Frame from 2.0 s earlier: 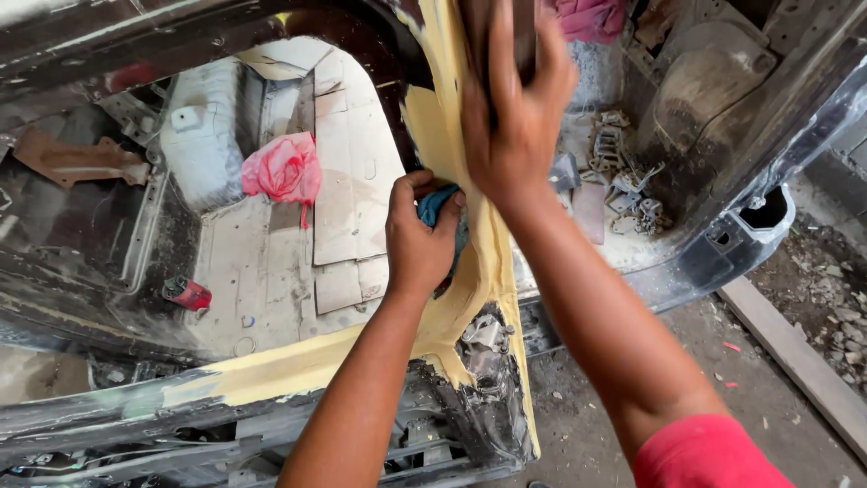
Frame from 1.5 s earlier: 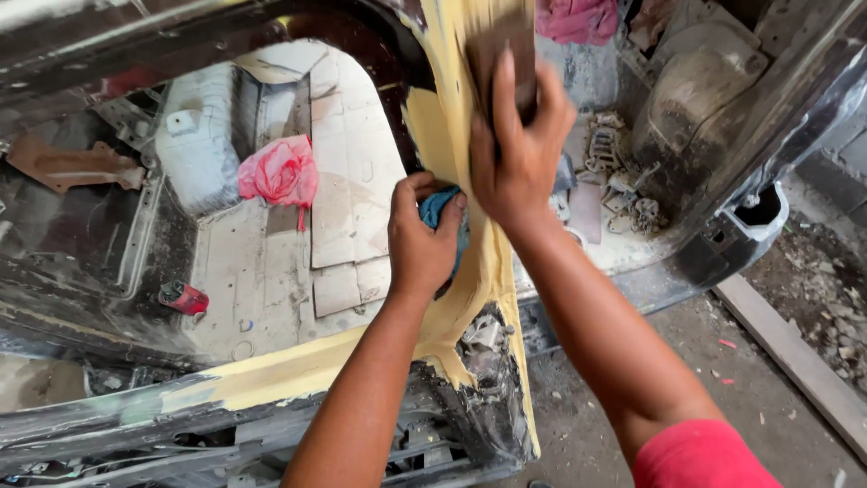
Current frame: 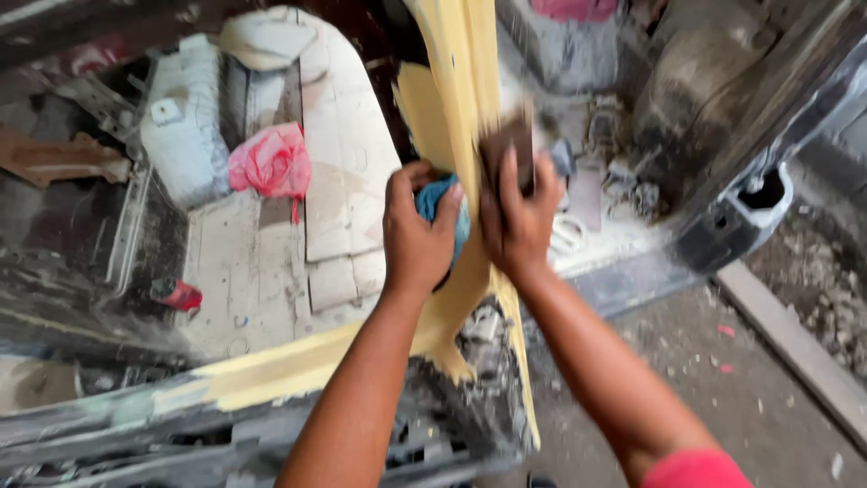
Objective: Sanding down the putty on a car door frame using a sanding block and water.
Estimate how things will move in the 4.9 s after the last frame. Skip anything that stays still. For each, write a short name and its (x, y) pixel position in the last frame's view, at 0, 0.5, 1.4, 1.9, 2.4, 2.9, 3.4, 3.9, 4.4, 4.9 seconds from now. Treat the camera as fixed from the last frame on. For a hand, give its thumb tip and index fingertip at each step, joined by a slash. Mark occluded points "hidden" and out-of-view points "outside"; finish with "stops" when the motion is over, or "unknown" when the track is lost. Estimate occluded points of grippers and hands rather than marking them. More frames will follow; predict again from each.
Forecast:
brown sanding block: (508, 165) (504, 179) (496, 60) (508, 42) (505, 60) (503, 48) (508, 26) (477, 16) (499, 41) (507, 29)
right hand: (489, 186)/(509, 145) (486, 197)/(506, 157) (472, 102)/(494, 51) (476, 80)/(496, 20) (478, 117)/(500, 62) (470, 85)/(481, 33) (472, 50)/outside (465, 6)/outside (483, 85)/(485, 19) (480, 66)/(484, 1)

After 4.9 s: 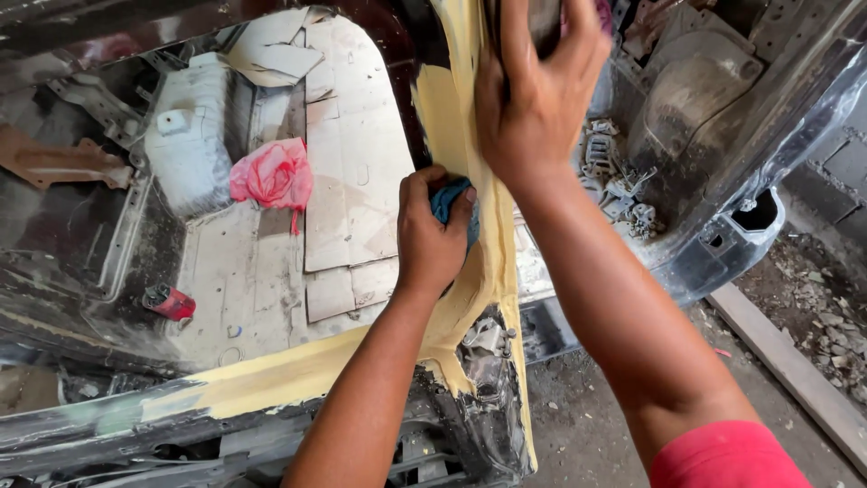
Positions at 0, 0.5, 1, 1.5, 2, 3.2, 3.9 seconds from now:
brown sanding block: (531, 24) (518, 130) (509, 203) (503, 196) (497, 183) (464, 27) (482, 117)
blue rag: (454, 205) (453, 207) (455, 226) (456, 226) (452, 222) stops
left hand: (470, 194)/(442, 173) (469, 197)/(442, 176) (463, 195)/(454, 180) (459, 191)/(449, 179) (454, 191)/(443, 177) (444, 203)/(436, 189) (449, 204)/(440, 189)

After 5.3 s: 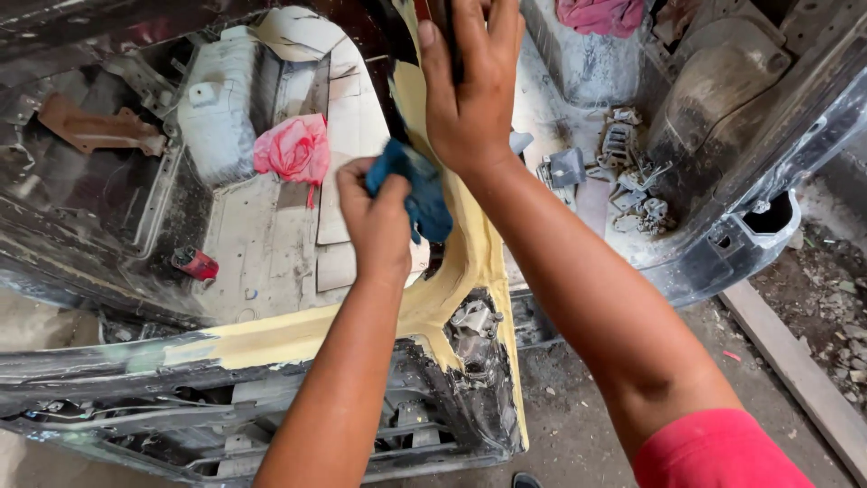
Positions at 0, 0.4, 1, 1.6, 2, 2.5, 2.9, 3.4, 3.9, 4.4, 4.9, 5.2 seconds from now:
brown sanding block: (444, 30) (506, 189) (452, 41) (461, 155) (453, 63) (456, 59) (448, 221) (285, 384) outside outside outside outside
blue rag: (412, 187) (438, 210) (473, 242) (445, 244) (454, 246) (453, 240) (421, 263) (256, 402) outside outside outside outside
right hand: (434, 49)/outside (496, 218)/(522, 178) (442, 73)/(462, 23) (456, 176)/(476, 129) (446, 104)/(468, 53) (443, 96)/(464, 36) (440, 257)/(457, 210) (287, 400)/(269, 361) outside outside outside outside

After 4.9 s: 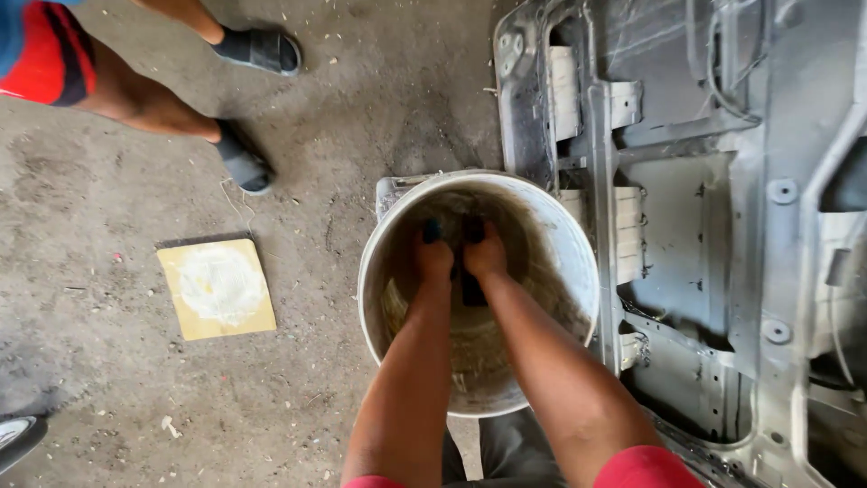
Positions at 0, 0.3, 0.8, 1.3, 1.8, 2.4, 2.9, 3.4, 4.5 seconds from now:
brown sanding block: (473, 255) (460, 261) (451, 226) (472, 258) (480, 252) (479, 251) (574, 223) (567, 225) outside
blue rag: (432, 230) (429, 222) (425, 211) (441, 212) (461, 214) (456, 237) (527, 204) (483, 194) outside
left hand: (443, 228)/(434, 219) (441, 217)/(434, 214) (434, 208)/(434, 215) (434, 208)/(430, 211) (470, 220)/(457, 218) (463, 236)/(456, 233) (552, 188)/(545, 183) (513, 203)/(503, 203) outside
right hand: (466, 237)/(483, 218) (461, 212)/(471, 200) (436, 206)/(448, 204) (447, 219)/(457, 221) (462, 221)/(474, 219) (475, 229)/(482, 222) (579, 203)/(592, 178) (563, 218)/(595, 187) outside

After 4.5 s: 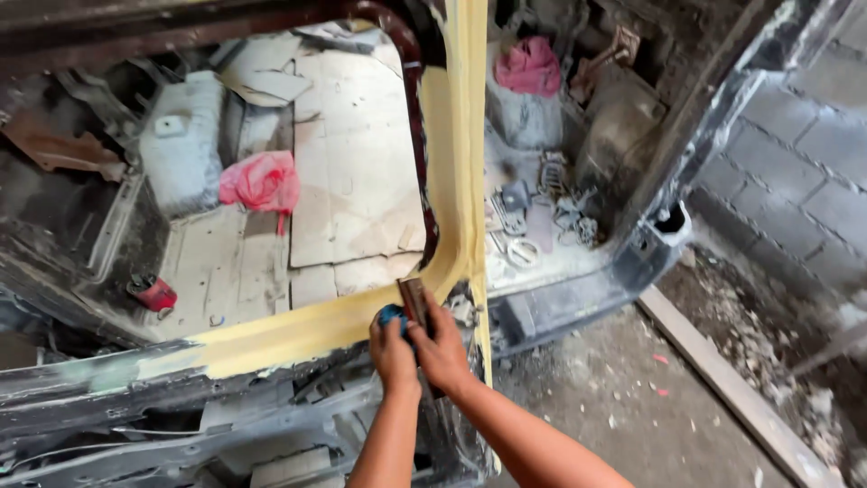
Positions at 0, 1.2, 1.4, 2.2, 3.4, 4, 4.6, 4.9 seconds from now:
brown sanding block: (419, 319) outside (496, 87) outside (486, 75) outside (494, 196) (497, 199)
blue rag: (392, 320) (448, 116) (447, 114) (469, 15) outside outside outside outside
left hand: (390, 318)/(388, 312) (463, 119)/(439, 90) (464, 122)/(441, 91) (478, 42)/outside (429, 6)/outside (433, 4)/outside (483, 22)/outside (495, 91)/(498, 86)
right hand: (407, 327)/(423, 289) (477, 28)/outside (477, 106)/(506, 61) (481, 56)/outside (467, 104)/(493, 60) (465, 33)/outside (478, 220)/(498, 183) (483, 224)/(502, 188)

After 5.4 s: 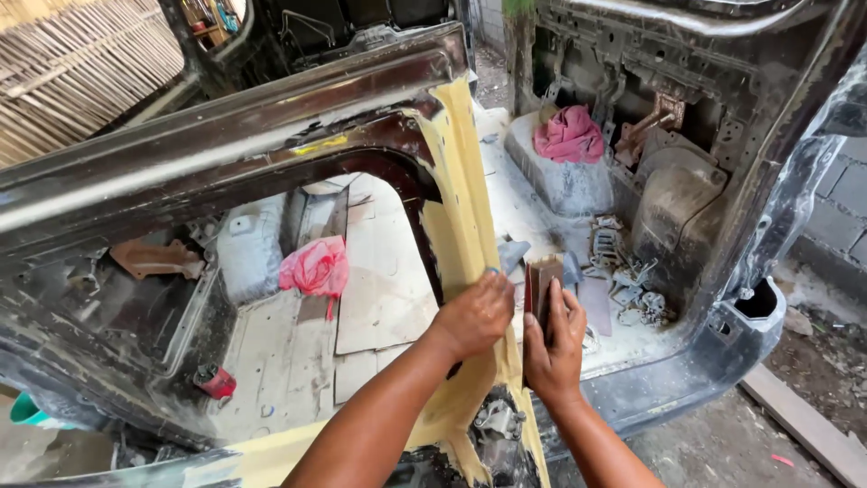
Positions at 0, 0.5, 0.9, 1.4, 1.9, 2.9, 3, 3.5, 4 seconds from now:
brown sanding block: (543, 298) (488, 212) (483, 240) (482, 233) (485, 232) (467, 140) (454, 73) (471, 135) (489, 212)
blue rag: (427, 130) (405, 156) (378, 136) (379, 132) (379, 126) (381, 124) (384, 122) stops
left hand: (501, 312)/(508, 288) (406, 185)/(397, 146) (386, 155)/(365, 123) (386, 145)/(365, 116) (388, 143)/(367, 114) (389, 141)/(367, 114) (391, 143)/(369, 114) stops
right hand: (529, 322)/(555, 286) (475, 238)/(488, 200) (468, 255)/(481, 219) (470, 248)/(482, 211) (472, 252)/(483, 215) (454, 180)/(465, 136) (448, 143)/(460, 91) (459, 183)/(474, 140) (477, 245)/(490, 211)

